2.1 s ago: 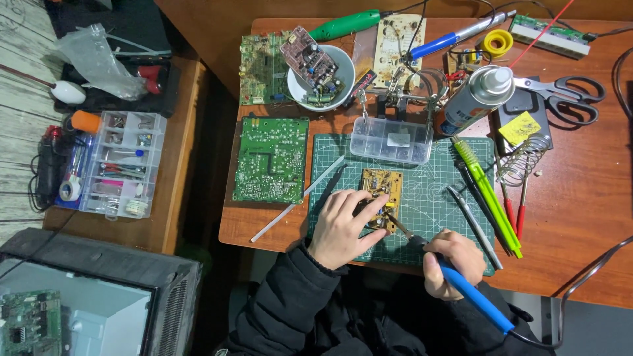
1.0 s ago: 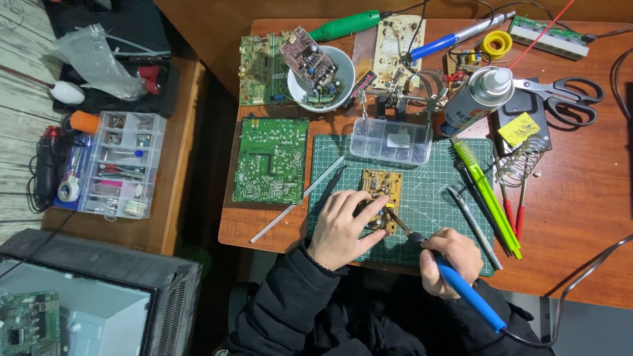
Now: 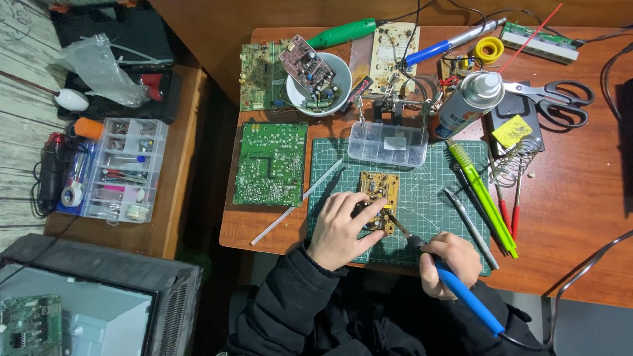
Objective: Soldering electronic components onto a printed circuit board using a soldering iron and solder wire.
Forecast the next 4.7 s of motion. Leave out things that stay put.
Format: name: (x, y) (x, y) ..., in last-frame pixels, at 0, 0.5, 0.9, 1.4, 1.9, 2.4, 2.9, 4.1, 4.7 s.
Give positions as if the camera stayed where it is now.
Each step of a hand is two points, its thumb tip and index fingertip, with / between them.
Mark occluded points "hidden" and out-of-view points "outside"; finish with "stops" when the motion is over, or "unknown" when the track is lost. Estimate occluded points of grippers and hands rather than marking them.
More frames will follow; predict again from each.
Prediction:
blue-handled soldering iron: (446, 275) (444, 275) (443, 275) (443, 275) (446, 277) (448, 278) (445, 276) (474, 273) (472, 273)
small yellow circuit board: (378, 203) (379, 203) (379, 203) (379, 203) (379, 203) (378, 203) (378, 204) (375, 213) (378, 218)
left hand: (383, 230)/(383, 199) (385, 230)/(382, 194) (384, 230)/(382, 194) (383, 230)/(382, 194) (382, 230)/(381, 194) (384, 230)/(381, 194) (384, 230)/(381, 194) (388, 240)/(379, 211) (388, 242)/(381, 192)
right hand: (424, 254)/(423, 249) (423, 256)/(420, 251) (422, 258)/(420, 251) (421, 258)/(418, 251) (426, 261)/(422, 253) (427, 258)/(424, 254) (425, 257)/(422, 253) (457, 256)/(452, 247) (458, 257)/(452, 248)

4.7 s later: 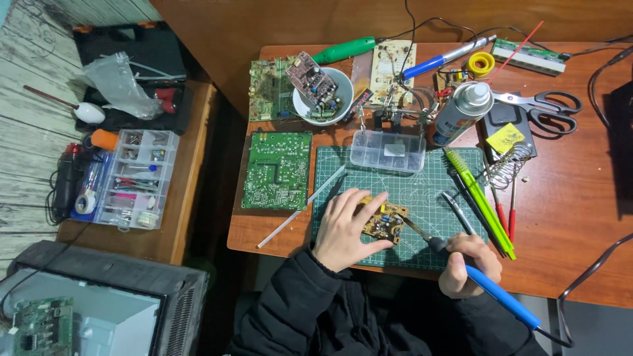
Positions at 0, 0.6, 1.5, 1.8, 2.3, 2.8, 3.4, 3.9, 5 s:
blue-handled soldering iron: (472, 272) (472, 271) (475, 271) (477, 272) (478, 271) (486, 274) (481, 269) (478, 267) (497, 260)
left hand: (391, 243)/(383, 195) (391, 236)/(378, 195) (387, 234)/(384, 203) (386, 234)/(384, 204) (386, 230)/(385, 208) (384, 227)/(387, 212) (385, 228)/(383, 208) (385, 228)/(383, 206) (396, 227)/(385, 188)
right hand: (457, 256)/(452, 248) (456, 254)/(452, 247) (464, 257)/(458, 245) (466, 256)/(461, 247) (467, 255)/(460, 246) (476, 259)/(467, 251) (470, 254)/(462, 246) (464, 251)/(461, 246) (484, 255)/(490, 236)

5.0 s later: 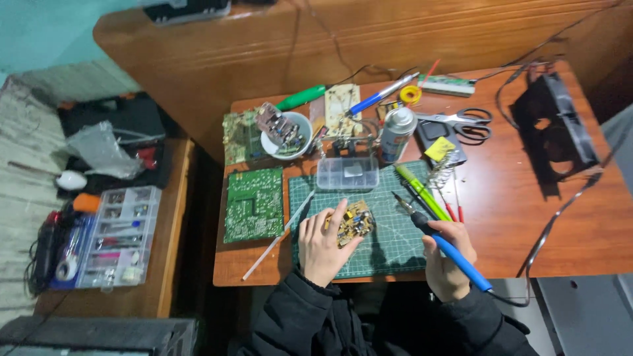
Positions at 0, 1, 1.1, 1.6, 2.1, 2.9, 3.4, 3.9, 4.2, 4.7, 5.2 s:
blue-handled soldering iron: (441, 243) (448, 209) (449, 208) (446, 200) stops
translucent glue stick: (280, 234) (280, 234) (280, 234) (280, 234) (278, 234) (290, 235) (325, 258) (321, 252) stops
silver craft knife: (420, 222) (420, 222) (420, 222) (420, 222) (422, 225) (408, 228) (405, 231) (403, 228) (401, 225) (405, 228) (407, 224)
black tweezers: (301, 219) (301, 219) (301, 219) (301, 219) (301, 219) (301, 219) (301, 219) (301, 219) (299, 215) (343, 248) (356, 244)
left hand: (361, 236)/(343, 201) (364, 231)/(344, 192) (361, 228)/(344, 192) (316, 222)/(303, 201) (296, 220)/(293, 207) (305, 217)/(306, 212) (353, 246)/(351, 245) (354, 240)/(348, 234) (307, 212)/(304, 216) (350, 246)/(354, 241) (356, 247)/(362, 241)
right hand: (428, 239)/(431, 224) (440, 206)/(443, 191) (439, 208)/(446, 190) (430, 231)/(448, 217) (411, 226)/(416, 213) (404, 228)/(411, 227) (401, 229)/(407, 230) (400, 233)/(401, 223) (403, 228)/(399, 220) (383, 231)/(377, 224) (370, 239)/(369, 235)

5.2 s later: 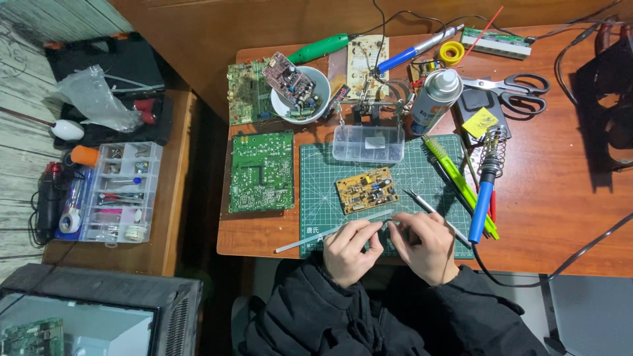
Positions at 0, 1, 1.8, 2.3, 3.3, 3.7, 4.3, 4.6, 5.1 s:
black tweezers: (376, 228) (379, 229) (373, 228) (379, 228) (380, 229) (380, 228) (373, 228) (375, 225) (324, 214)
left hand: (376, 231)/(383, 225) (385, 230)/(383, 228) (380, 228)/(381, 226) (383, 229)/(388, 224) (384, 230)/(388, 225) (385, 229)/(389, 226) (380, 227)/(385, 224) (378, 227)/(384, 223) (336, 208)/(333, 201)
right hand: (392, 223)/(391, 219) (397, 221)/(395, 219) (409, 214)/(404, 213) (397, 224)/(395, 215) (402, 225)/(400, 222) (406, 223)/(401, 224) (411, 217)/(405, 212) (417, 216)/(408, 209) (422, 227)/(418, 214)

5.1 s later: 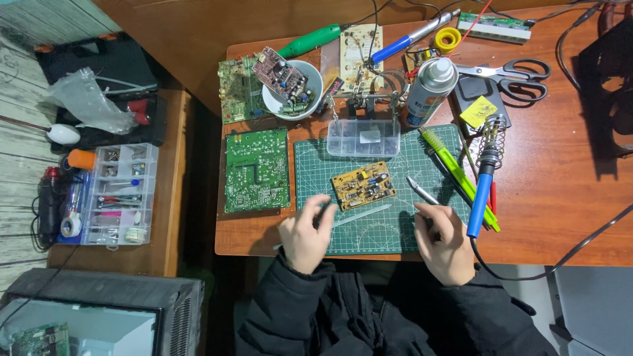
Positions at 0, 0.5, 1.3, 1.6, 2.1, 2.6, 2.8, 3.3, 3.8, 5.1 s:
black tweezers: (319, 213) (320, 201) (311, 202) stops
left hand: (332, 206)/(328, 199) (324, 199)/(322, 191) (392, 227)/(392, 216) (391, 222)/(391, 221) (393, 220)/(393, 223) (390, 225)/(394, 218) (392, 227)/(399, 217) (386, 225)/(382, 201) (390, 230)/(378, 198) (374, 215)/(379, 196)
right hand: (421, 222)/(417, 209) (408, 216)/(408, 216) (399, 221)/(403, 207) (401, 221)/(396, 210) (407, 223)/(396, 208) (399, 226)/(395, 224) (402, 225)/(397, 225) (405, 219)/(397, 217) (394, 228)/(397, 220) (387, 233)/(388, 222)

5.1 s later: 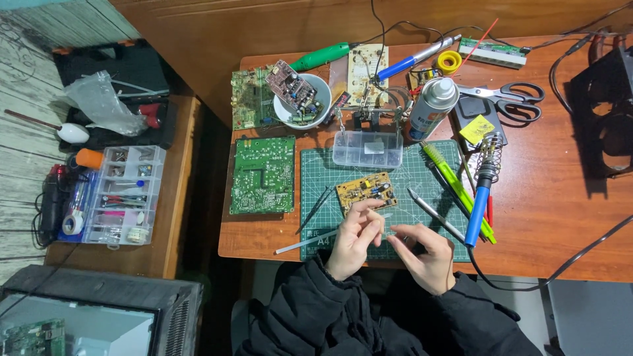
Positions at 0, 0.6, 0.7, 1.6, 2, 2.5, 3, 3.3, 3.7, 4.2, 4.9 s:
left hand: (377, 222)/(382, 204) (395, 231)/(382, 200) (395, 234)/(381, 196) (367, 224)/(368, 202) (373, 226)/(373, 210) (403, 232)/(403, 221) (399, 243)/(367, 204) (410, 254)/(372, 212) (411, 256)/(376, 219) (396, 257)/(380, 227) (369, 224)/(365, 208)
right hand: (389, 240)/(391, 230) (388, 245)/(393, 228) (390, 246)/(392, 231) (416, 232)/(412, 244) (417, 229)/(410, 245) (412, 234)/(404, 241) (415, 229)/(404, 231) (415, 228)/(405, 230) (411, 230)/(405, 227) (408, 234)/(408, 244) (404, 229)/(400, 221)

